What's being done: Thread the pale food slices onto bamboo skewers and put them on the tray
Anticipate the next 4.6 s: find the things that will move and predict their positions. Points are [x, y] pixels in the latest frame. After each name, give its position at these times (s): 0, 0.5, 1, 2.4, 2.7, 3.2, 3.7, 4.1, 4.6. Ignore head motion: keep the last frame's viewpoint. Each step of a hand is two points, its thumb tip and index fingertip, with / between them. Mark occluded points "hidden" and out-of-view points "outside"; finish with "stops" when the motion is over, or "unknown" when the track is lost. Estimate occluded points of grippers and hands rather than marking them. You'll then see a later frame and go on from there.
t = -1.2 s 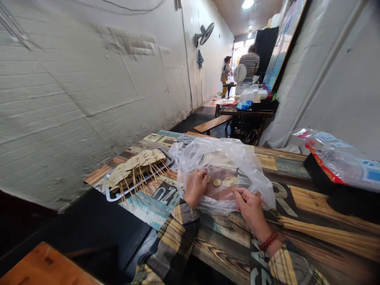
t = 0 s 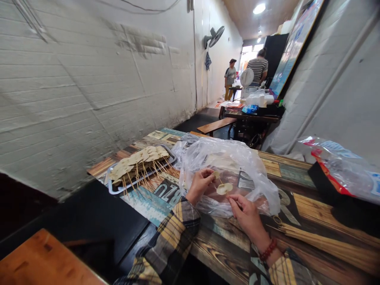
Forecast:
pale round food slice: [216, 174] [218, 176] [218, 178] [220, 180] [221, 180] [223, 182] [218, 180] [218, 181] [220, 184]
left hand: [217, 175]/[215, 175] [219, 176]/[216, 177] [219, 176]/[216, 177] [221, 179]/[218, 180] [221, 179]/[217, 180] [224, 180]/[220, 181] [221, 176]/[221, 182] [221, 176]/[222, 183] [224, 178]/[223, 185]

